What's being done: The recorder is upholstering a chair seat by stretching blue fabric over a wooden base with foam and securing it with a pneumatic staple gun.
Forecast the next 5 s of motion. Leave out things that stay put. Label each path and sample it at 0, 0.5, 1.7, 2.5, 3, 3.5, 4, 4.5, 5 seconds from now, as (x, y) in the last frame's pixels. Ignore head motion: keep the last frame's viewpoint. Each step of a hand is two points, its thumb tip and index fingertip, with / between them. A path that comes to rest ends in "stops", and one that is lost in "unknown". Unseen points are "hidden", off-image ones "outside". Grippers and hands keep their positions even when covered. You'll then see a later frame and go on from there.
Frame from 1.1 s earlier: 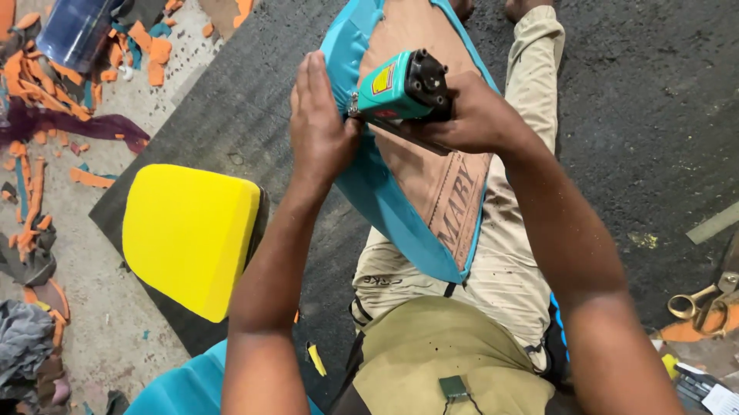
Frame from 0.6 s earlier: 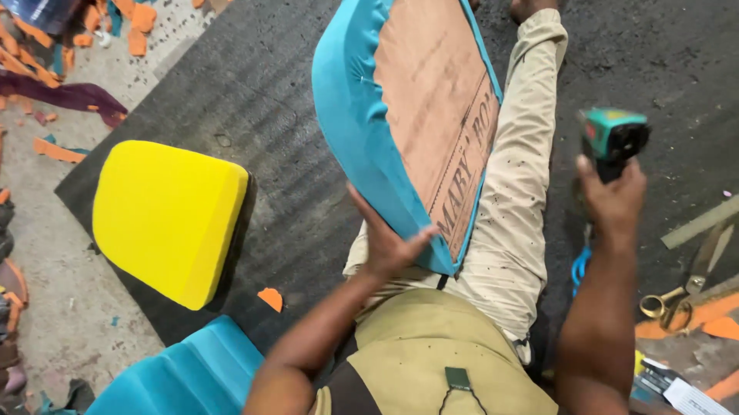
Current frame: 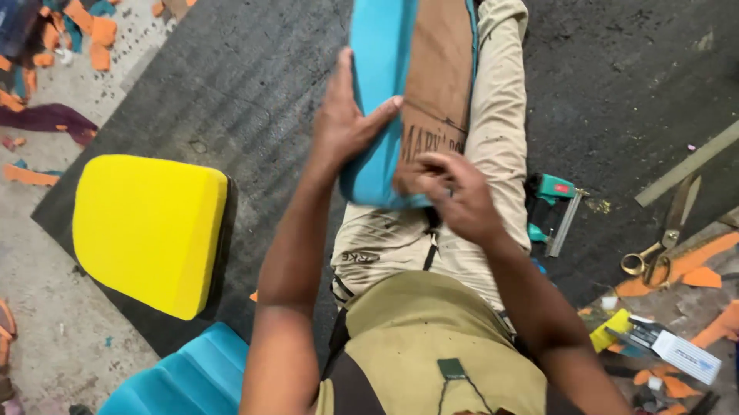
blue fabric-covered wooden chair seat: (410, 92) (395, 94) (388, 115) (383, 110) (393, 100) (410, 101) (417, 101) (413, 114) (399, 98)
teal pneumatic staple gun: (552, 207) (552, 207) (552, 207) (552, 207) (552, 207) (552, 207) (552, 207) (597, 197) (437, 169)
left hand: (392, 105)/(337, 46) (327, 171)/(344, 122) (334, 201)/(342, 117) (376, 195)/(339, 126) (367, 186)/(362, 166) (365, 158)/(364, 150) (373, 146)/(354, 103) (389, 141)/(361, 108) (373, 140)/(338, 109)
right hand: (429, 182)/(430, 161) (391, 188)/(405, 174) (408, 194)/(421, 194) (399, 158)/(406, 172) (392, 156)/(399, 167) (374, 162)/(376, 154) (499, 150)/(503, 152) (573, 200)/(606, 197) (457, 184)/(455, 153)

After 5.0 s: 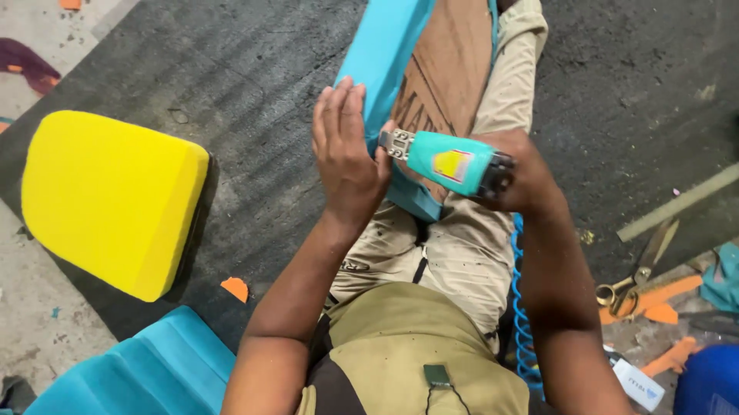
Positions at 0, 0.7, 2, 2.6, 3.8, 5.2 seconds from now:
blue fabric-covered wooden chair seat: (421, 86) (417, 101) (452, 122) (438, 108) (430, 110) (366, 119)
teal pneumatic staple gun: (453, 164) (568, 171) hidden hidden hidden (535, 239)
left hand: (385, 125)/(357, 86) (428, 180)/(338, 128) (396, 160)/(402, 54) (382, 43)/(414, 3) (384, 44)/(415, 4) (365, 1)/outside
right hand: (462, 183)/(464, 152) (542, 185)/(563, 174) (554, 11)/(544, 20) outside/(524, 4) outside (473, 120)/(474, 116)

